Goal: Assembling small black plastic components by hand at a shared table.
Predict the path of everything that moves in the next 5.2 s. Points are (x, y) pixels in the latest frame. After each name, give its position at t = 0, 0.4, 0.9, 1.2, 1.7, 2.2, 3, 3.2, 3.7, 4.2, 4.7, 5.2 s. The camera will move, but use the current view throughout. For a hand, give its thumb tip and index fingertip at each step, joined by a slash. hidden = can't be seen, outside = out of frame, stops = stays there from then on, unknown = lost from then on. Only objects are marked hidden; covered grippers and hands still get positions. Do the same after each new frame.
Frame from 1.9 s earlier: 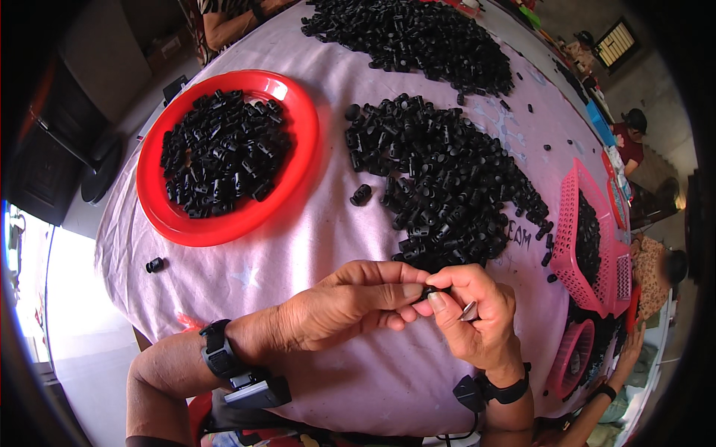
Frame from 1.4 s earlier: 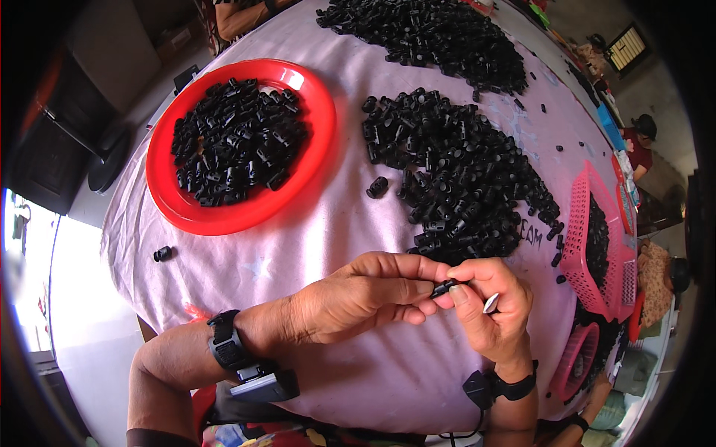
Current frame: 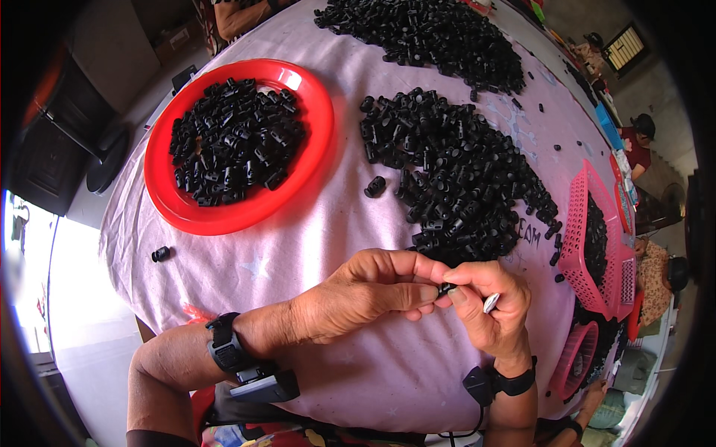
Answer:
small knife with white-wrapped handle: (492, 303) (494, 296) (515, 267) (489, 269) (497, 276) (497, 287) (490, 289) (493, 291) (491, 287) (494, 286) (497, 292) (493, 295)
small black plastic cord lock: (445, 289) (450, 282) (292, 157) hidden hidden hidden hidden hidden hidden hidden hidden hidden
small black plastic cord lock: hidden hidden hidden hidden (455, 260) (450, 269) (446, 272) (441, 274) (449, 275) stops
left hand: (431, 292)/(450, 275) (434, 291)/(451, 273) (291, 178)/(298, 144) (263, 167)/(267, 126) (443, 272)/(451, 241) (436, 276)/(443, 254) (429, 271)/(443, 264) (425, 262)/(441, 267) (434, 269)/(445, 273) (435, 279)/(448, 273) stops
right hand: (453, 288)/(453, 274) (458, 283)/(456, 270) (492, 247)/(490, 243) (465, 264)/(472, 247) (464, 264)/(460, 246) (459, 275)/(457, 251) (455, 280)/(454, 259) (459, 281)/(456, 256) (456, 281)/(457, 270) (461, 277)/(461, 270) (461, 279)/(460, 261) (454, 286)/(456, 257)

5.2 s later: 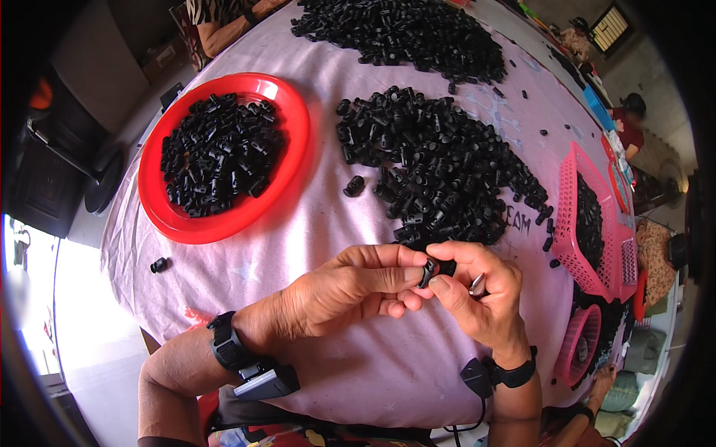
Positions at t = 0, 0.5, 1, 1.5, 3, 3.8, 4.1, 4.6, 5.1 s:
small knife with white-wrapped handle: (478, 285) (456, 287) (453, 285) (450, 286) (465, 295) (473, 298) (468, 305) (455, 323) (467, 311)
left hand: (413, 272)/(431, 270) (412, 270)/(429, 264) (419, 275)/(436, 270) (418, 275)/(434, 270) (414, 269)/(430, 264) (406, 251)/(423, 263) (410, 253)/(432, 259) (415, 258)/(437, 257) (416, 263)/(437, 256)
right hand: (437, 279)/(436, 250) (408, 307)/(444, 278) (402, 307)/(450, 282) (401, 307)/(450, 286) (414, 296)/(443, 272) (427, 288)/(438, 261) (422, 285)/(433, 251) (425, 284)/(433, 266) (414, 297)/(447, 289)

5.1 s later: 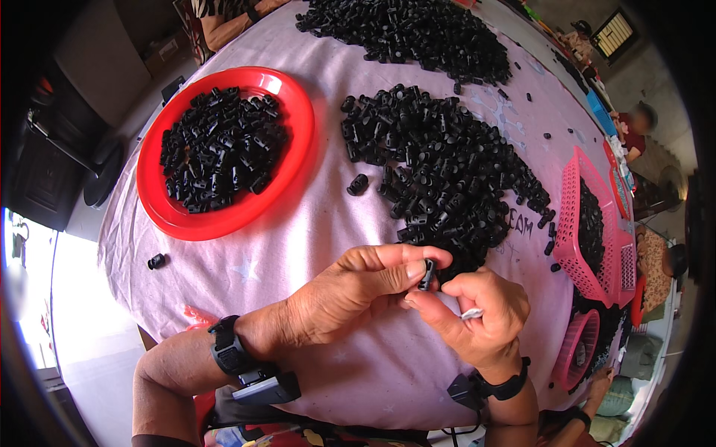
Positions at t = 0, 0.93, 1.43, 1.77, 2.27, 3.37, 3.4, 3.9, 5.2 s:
small knife with white-wrapped handle: (471, 314) (454, 294) (453, 291) (452, 292) (453, 291) (451, 294) (450, 294) (468, 303) (460, 322)
small black plastic cord lock: (427, 275) (430, 289) (429, 286) (429, 287) (428, 286) (428, 288) (428, 288) (426, 282) (425, 271)
left hand: (421, 264)/(441, 258) (423, 277)/(447, 275) (423, 277)/(446, 272) (425, 277)/(446, 272) (426, 276)/(444, 271) (425, 280)/(444, 275) (425, 280)/(444, 275) (421, 269)/(433, 266) (418, 261)/(434, 261)
right hand: (417, 299)/(451, 291) (401, 316)/(450, 291) (402, 309)/(452, 289) (401, 310)/(451, 290) (400, 309)/(449, 291) (403, 309)/(450, 294) (402, 309)/(449, 295) (428, 284)/(438, 262) (425, 288)/(435, 263)

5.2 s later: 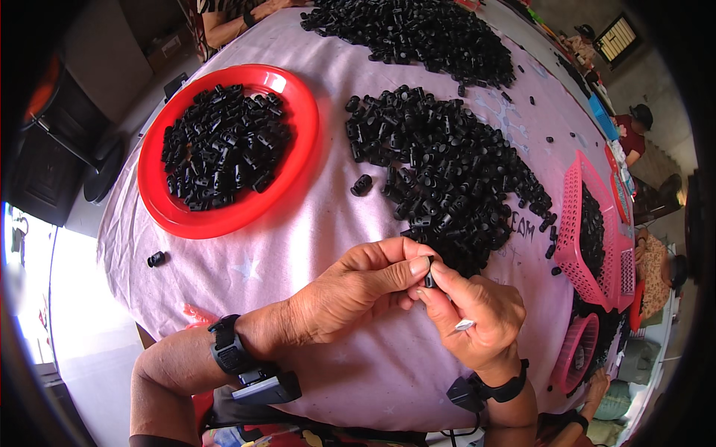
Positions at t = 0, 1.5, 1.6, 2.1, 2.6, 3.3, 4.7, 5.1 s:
small knife with white-wrapped handle: (463, 325) (452, 339) (450, 343) (453, 336) (461, 277) (453, 260) (435, 235) (437, 236)
small black plastic cord lock: (430, 273) (430, 275) (430, 275) (432, 274) (238, 136) hidden hidden hidden
left hand: (422, 263)/(439, 263) (423, 264)/(440, 266) (423, 264)/(440, 265) (428, 264)/(441, 266) (228, 142)/(238, 125) (330, 283)/(336, 269) (326, 280)/(335, 256) (328, 282)/(337, 258)
right hand: (429, 290)/(440, 265) (428, 292)/(438, 278) (428, 296)/(438, 280) (428, 294)/(445, 281) (441, 279)/(456, 271) (450, 272)/(463, 259) (432, 259)/(442, 243) (434, 259)/(444, 244)

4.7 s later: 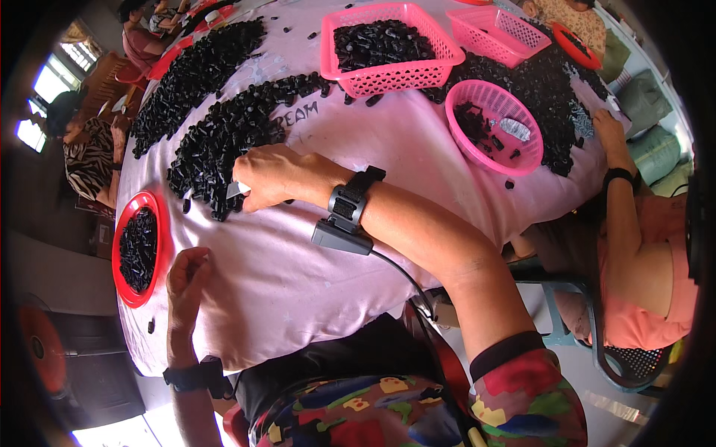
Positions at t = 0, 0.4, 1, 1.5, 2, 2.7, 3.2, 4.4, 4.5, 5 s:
small knife with white-wrapped handle: (238, 189) (238, 188) (249, 186) (246, 203) (232, 224) (232, 232) (232, 193) (236, 216) stops
left hand: (207, 267)/(205, 252) (207, 267)/(206, 251) (202, 241)/(207, 231) (215, 217)/(228, 211) (209, 218)/(227, 207) (206, 219)/(224, 209) (213, 226)/(231, 218) (217, 227)/(232, 210) stops
right hand: (252, 201)/(255, 187) (250, 201)/(254, 185) (250, 197)/(258, 186) (232, 230)/(234, 214) (230, 232)/(212, 211) (228, 231)/(210, 219) (222, 209)/(223, 207) (222, 252)/(241, 217) (225, 254)/(243, 217) (227, 255)/(251, 212)

